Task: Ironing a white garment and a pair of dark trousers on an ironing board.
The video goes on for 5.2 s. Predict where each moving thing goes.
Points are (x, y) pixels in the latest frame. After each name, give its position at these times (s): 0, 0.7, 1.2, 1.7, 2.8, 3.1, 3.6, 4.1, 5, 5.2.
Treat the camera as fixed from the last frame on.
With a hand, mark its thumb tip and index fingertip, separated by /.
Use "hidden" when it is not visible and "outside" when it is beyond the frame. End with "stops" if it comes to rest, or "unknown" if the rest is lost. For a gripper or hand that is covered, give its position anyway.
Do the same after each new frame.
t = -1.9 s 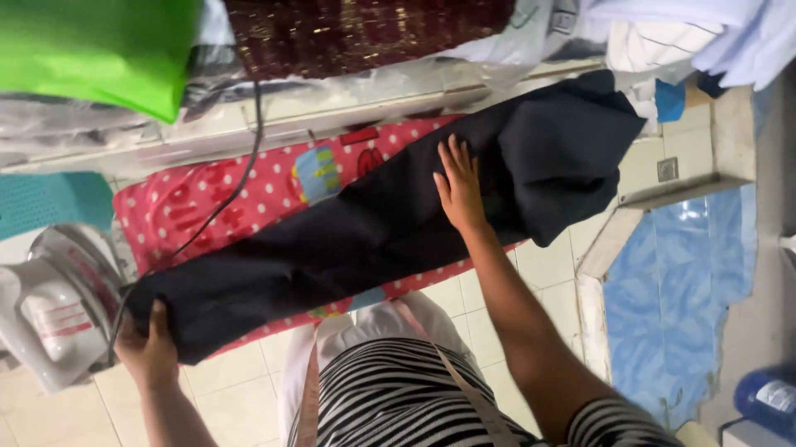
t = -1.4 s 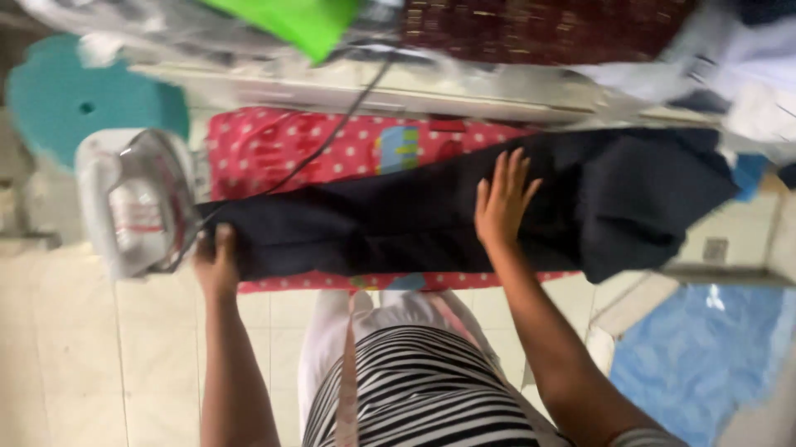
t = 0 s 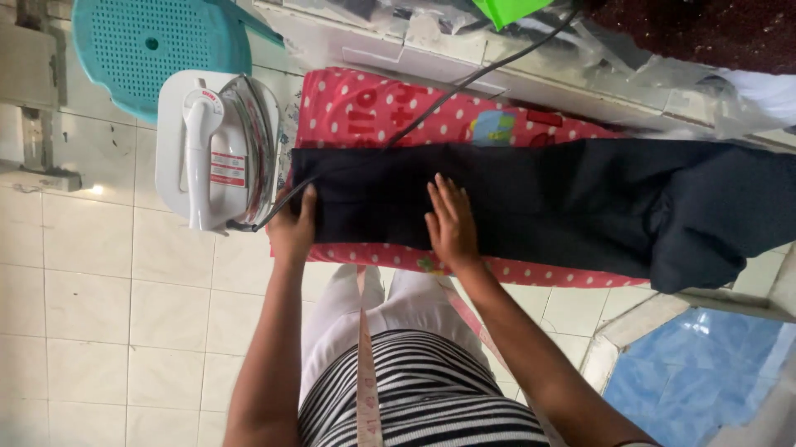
white electric iron: (228, 154) (228, 154) (227, 150) (233, 158) (344, 199) (337, 193) (326, 198) (311, 195) (344, 192) (336, 198)
left hand: (315, 188)/(297, 190) (309, 230)/(298, 212) (218, 148)/(190, 133) (235, 142)/(219, 160) (358, 189)/(343, 204) (352, 183)/(335, 200) (341, 183)/(324, 200) (316, 183)/(302, 199) (362, 177)/(341, 196) (361, 180)/(339, 195)
right hand: (428, 212)/(427, 185) (356, 231)/(350, 173) (353, 234)/(340, 177) (325, 216)/(315, 177) (436, 198)/(458, 158) (436, 200)/(458, 159) (437, 200)/(458, 159) (437, 201)/(459, 161) (386, 166)/(380, 124) (370, 161)/(338, 133)

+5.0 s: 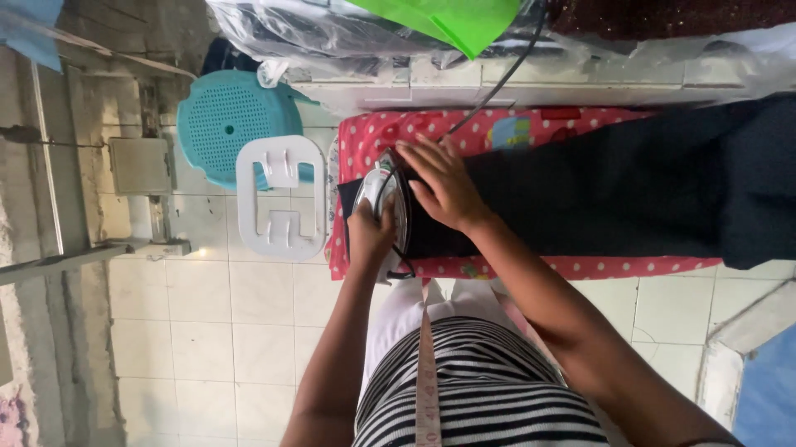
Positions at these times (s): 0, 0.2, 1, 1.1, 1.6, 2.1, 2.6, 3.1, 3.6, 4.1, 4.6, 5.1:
white electric iron: (383, 214) (376, 221) (355, 239) (344, 248) (332, 232) (330, 229) (335, 197) (377, 242) (429, 227) (520, 236) (438, 228) (570, 208)
dark navy trousers: (597, 196) (597, 196) (597, 196) (597, 196) (597, 196) (597, 196) (597, 196) (597, 196) (597, 196) (591, 193) (564, 191) (582, 180)
left hand: (394, 197)/(379, 217) (393, 200)/(378, 216) (373, 204)/(366, 215) (359, 216)/(354, 228) (348, 200)/(343, 213) (342, 195)/(339, 206) (337, 173)/(338, 187) (391, 234)/(369, 244) (440, 243)/(417, 231) (541, 262)/(515, 246) (446, 240)/(422, 236) (604, 224)/(570, 213)
right hand: (410, 183)/(398, 149) (397, 182)/(367, 164) (410, 190)/(402, 177) (395, 193)/(388, 169) (392, 202)/(385, 173) (392, 200)/(384, 171) (427, 189)/(425, 158) (652, 250)/(654, 261) (678, 241)/(682, 246) (706, 234)/(719, 242) (702, 238)/(710, 242) (710, 239)/(711, 247)

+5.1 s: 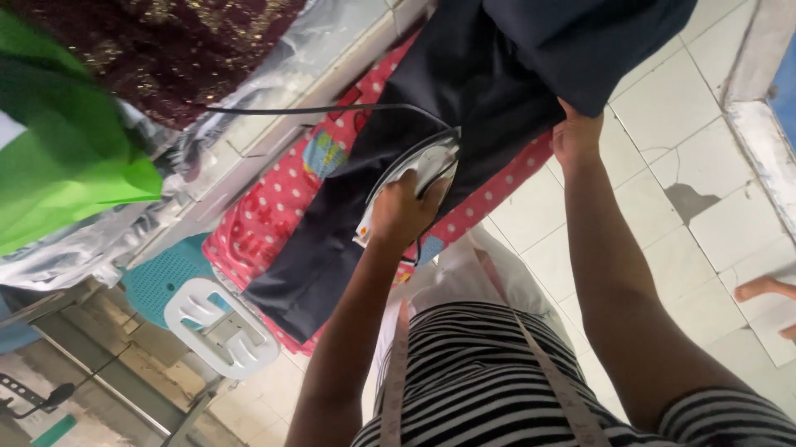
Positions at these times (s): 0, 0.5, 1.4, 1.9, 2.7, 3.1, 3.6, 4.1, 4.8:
white electric iron: (410, 189) (321, 243) (327, 223) (298, 269) (301, 329) (264, 323) (270, 323) (312, 307) (368, 210)
left hand: (445, 183)/(418, 189) (331, 241)/(313, 250) (329, 199)/(323, 212) (298, 259)/(291, 275) (305, 320)/(304, 336) (247, 310)/(259, 320) (242, 309)/(261, 319) (321, 302)/(311, 317) (390, 206)/(365, 214)
right hand: (576, 93)/(582, 99) (422, 177)/(418, 148) (392, 189)/(391, 154) (339, 239)/(323, 209) (339, 243)/(321, 216) (339, 244)/(319, 218) (340, 243)/(320, 217) (342, 242)/(328, 213) (509, 174)/(528, 138)

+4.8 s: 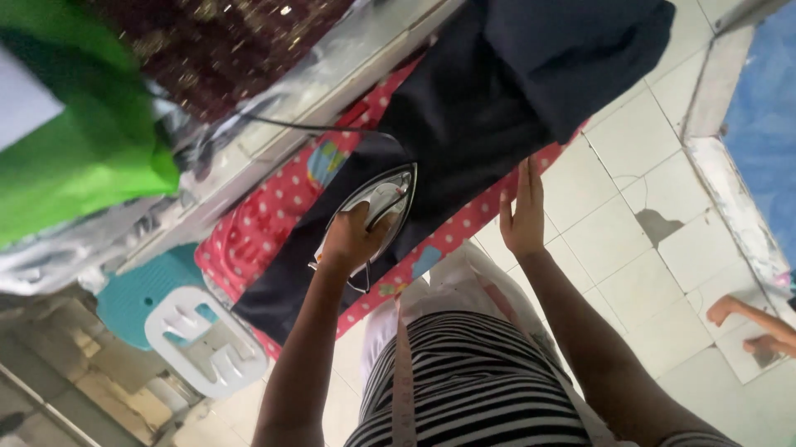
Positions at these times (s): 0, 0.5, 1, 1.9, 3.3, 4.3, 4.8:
white electric iron: (369, 221) (443, 157) (443, 180) (483, 174) (460, 184) (431, 113) (418, 115)
dark navy trousers: (454, 130) (454, 112) (456, 117) (441, 125) (454, 133) stops
left hand: (391, 218)/(366, 225) (468, 159)/(437, 163) (473, 184)/(441, 190) (518, 172)/(492, 162) (494, 180)/(462, 190) (449, 97)/(419, 110) (437, 80)/(407, 89)
right hand: (503, 191)/(520, 158) (555, 135)/(552, 143) (557, 122)/(564, 121) (567, 150)/(555, 132) (543, 162)/(549, 151) (475, 159)/(499, 126) (474, 161)/(497, 128)

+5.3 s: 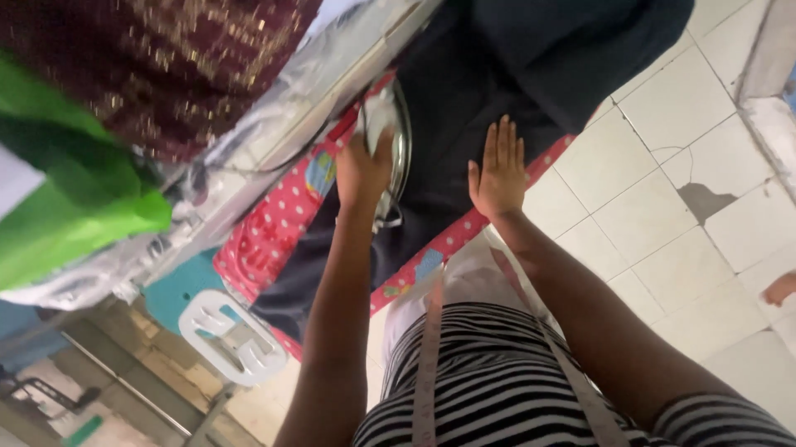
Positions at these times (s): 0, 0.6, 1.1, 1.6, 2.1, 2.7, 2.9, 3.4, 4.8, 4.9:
white electric iron: (379, 151) (317, 270) (358, 205) (271, 327) (264, 406) (319, 363) (355, 319) (363, 254) (307, 303) (319, 318)
dark navy trousers: (450, 130) (450, 130) (450, 130) (450, 130) (428, 157) (396, 192) (382, 208) stops
left hand: (391, 130)/(372, 144) (329, 266)/(311, 277) (388, 185)/(372, 196) (277, 317)/(270, 337) (248, 401)/(257, 425) (330, 350)/(328, 364) (372, 308)/(365, 315) (373, 224)/(370, 242) (289, 277)/(307, 281) (306, 291)/(320, 298)
right hand: (470, 161)/(491, 124) (471, 160)/(491, 124) (471, 160)/(493, 124) (473, 154)/(494, 120) (321, 243)/(304, 228) (307, 224)/(299, 209) (375, 191)/(365, 186) (413, 194)/(390, 167) (409, 198)/(389, 169) (404, 206)/(387, 174)

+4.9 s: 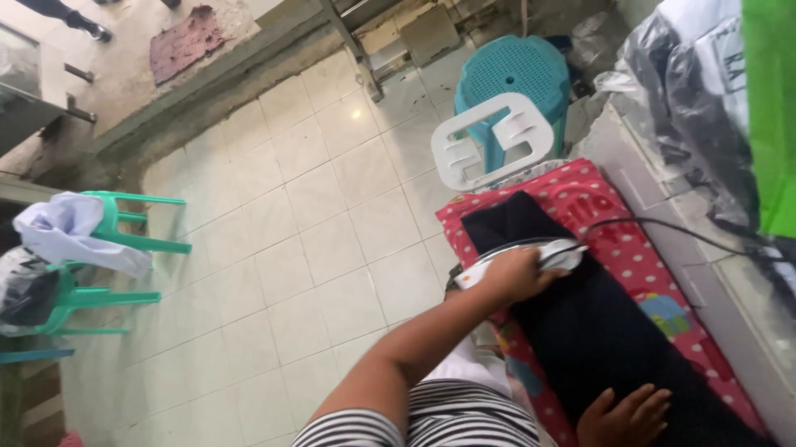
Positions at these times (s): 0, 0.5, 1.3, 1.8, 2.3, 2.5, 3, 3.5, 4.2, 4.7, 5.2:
white electric iron: (520, 264) (527, 256) (498, 247) (437, 251) (456, 251) (466, 245) (495, 226) (521, 212) (508, 212) (489, 212) (492, 221)
dark navy trousers: (616, 370) (616, 370) (616, 370) (619, 350) (626, 345) (635, 341) (645, 370) (648, 369) (641, 374) (642, 384) (650, 394)
left hand: (565, 274)/(536, 270) (574, 268)/(547, 261) (538, 261)/(513, 255) (462, 277)/(440, 267) (480, 274)/(456, 268) (493, 264)/(466, 259) (528, 238)/(500, 238) (564, 217)/(532, 217) (550, 215)/(523, 216) (523, 211)/(499, 215) (508, 214)/(487, 218)
right hand: (613, 390)/(653, 387) (611, 391)/(655, 389) (613, 378)/(655, 375) (538, 234)/(555, 219) (557, 219)/(560, 218) (559, 213)/(563, 213) (577, 254)/(588, 257) (575, 255)/(584, 261) (578, 255)/(585, 258) (571, 257)/(580, 259) (571, 256)/(579, 257)

